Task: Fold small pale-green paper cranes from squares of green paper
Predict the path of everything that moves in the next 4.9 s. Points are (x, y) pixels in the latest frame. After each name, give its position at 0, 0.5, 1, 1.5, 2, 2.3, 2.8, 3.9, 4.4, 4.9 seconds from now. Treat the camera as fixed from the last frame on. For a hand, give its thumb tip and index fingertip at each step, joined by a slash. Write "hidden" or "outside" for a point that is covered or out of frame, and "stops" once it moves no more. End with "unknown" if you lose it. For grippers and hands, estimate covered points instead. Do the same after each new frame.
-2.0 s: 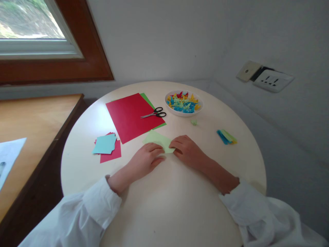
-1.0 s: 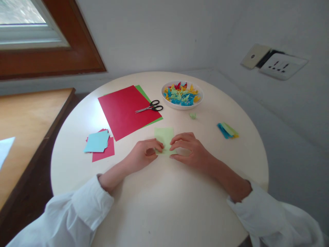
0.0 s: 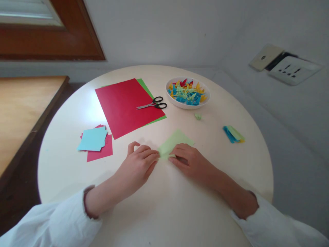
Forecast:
left hand: (156, 159)/(160, 160) (152, 167)/(161, 159) (156, 173)/(164, 163) (167, 192)/(175, 171) (168, 193)/(175, 170) (166, 193)/(174, 171) stops
right hand: (170, 158)/(172, 164) (170, 147)/(173, 153) (170, 146)/(172, 152) stops

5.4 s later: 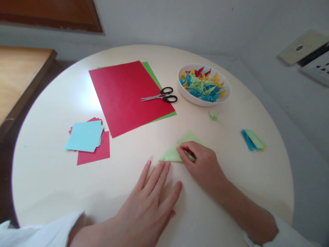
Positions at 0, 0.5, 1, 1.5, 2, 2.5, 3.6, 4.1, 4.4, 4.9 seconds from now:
left hand: (174, 208)/(181, 182) (175, 209)/(179, 181) (176, 207)/(178, 178) (175, 204)/(177, 176) (175, 204)/(179, 178) (174, 205)/(179, 178) (173, 205)/(179, 179) (174, 203)/(178, 176) (175, 187)/(173, 161) (180, 184)/(178, 160)
right hand: (181, 148)/(180, 154) (180, 148)/(179, 148) (181, 148)/(180, 152) (181, 148)/(178, 151) (180, 148)/(178, 151) (181, 148)/(178, 150) stops

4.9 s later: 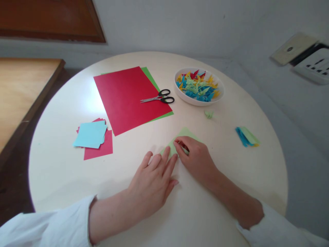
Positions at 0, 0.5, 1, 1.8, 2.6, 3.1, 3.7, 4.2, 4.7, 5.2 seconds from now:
left hand: (177, 178)/(176, 156) (178, 174)/(180, 156) (185, 178)/(181, 156) (188, 178)/(186, 157) (190, 180)/(187, 157) (191, 180)/(185, 156) (188, 183)/(180, 156) (170, 176)/(161, 155) (167, 163)/(154, 155) (179, 181)/(178, 157)
right hand: (177, 143)/(174, 146) (184, 139)/(181, 145) (185, 136)/(182, 143) (185, 136)/(181, 142) (183, 139)/(180, 144) (183, 141)/(180, 142) (178, 144)/(173, 143) (179, 144)/(174, 145) (181, 141)/(176, 140) (194, 137)/(190, 133)

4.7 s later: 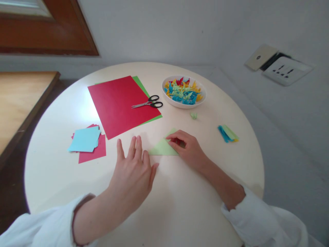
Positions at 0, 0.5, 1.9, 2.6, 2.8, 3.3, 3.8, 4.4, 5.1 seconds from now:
pale-green paper square: (168, 144) (170, 142) (171, 145) (171, 146) (171, 146) (166, 145) (160, 142) (163, 138) (165, 137)
left hand: (156, 161)/(145, 155) (169, 177)/(168, 156) (164, 171)/(169, 155) (164, 171)/(168, 155) (164, 166)/(165, 152) (156, 150)/(161, 142) (155, 153)/(157, 152) (157, 143)/(148, 149) (156, 142)/(151, 148)
right hand: (170, 141)/(165, 141) (180, 137)/(177, 134) (178, 143)/(184, 127) (176, 145)/(174, 139) (176, 144)/(176, 143) (177, 148)/(169, 151) (168, 153)/(164, 152) (169, 142)/(170, 146) (169, 143)/(171, 143)

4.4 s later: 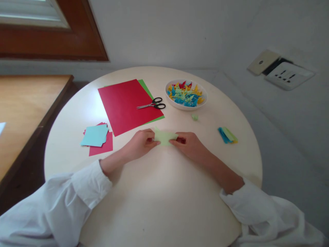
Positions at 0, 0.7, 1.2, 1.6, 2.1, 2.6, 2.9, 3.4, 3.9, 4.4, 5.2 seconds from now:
left hand: (159, 142)/(151, 146) (159, 141)/(153, 146) (159, 141)/(153, 145) (159, 141)/(154, 145) (158, 142)/(153, 144) (158, 141)/(153, 144) (158, 142)/(153, 145) (158, 141)/(153, 145) (158, 142)/(153, 145) (159, 142)/(154, 145) (156, 142)/(163, 145)
right hand: (171, 141)/(172, 145) (171, 142)/(173, 142) (170, 142)/(167, 129) (170, 141)/(169, 126) (170, 142)/(167, 128) (170, 142)/(166, 130) (169, 142)/(166, 133) (169, 142)/(166, 134) stops

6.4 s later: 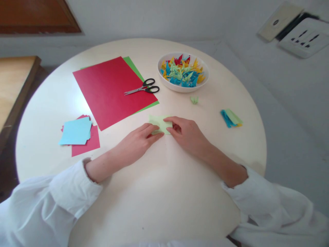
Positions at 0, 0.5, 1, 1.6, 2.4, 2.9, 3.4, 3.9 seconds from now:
left hand: (152, 138)/(163, 136) (152, 138)/(163, 135) (152, 138)/(163, 134) (153, 138)/(163, 133) (151, 138)/(165, 132) (152, 137)/(165, 133) (153, 137)/(168, 130) (156, 138)/(170, 130)
right hand: (169, 128)/(162, 122) (168, 131)/(162, 121) (168, 130)/(162, 122) (168, 130)/(163, 122) (169, 129)/(164, 121) (173, 126)/(166, 120) (173, 127)/(166, 121) (176, 125)/(170, 119)

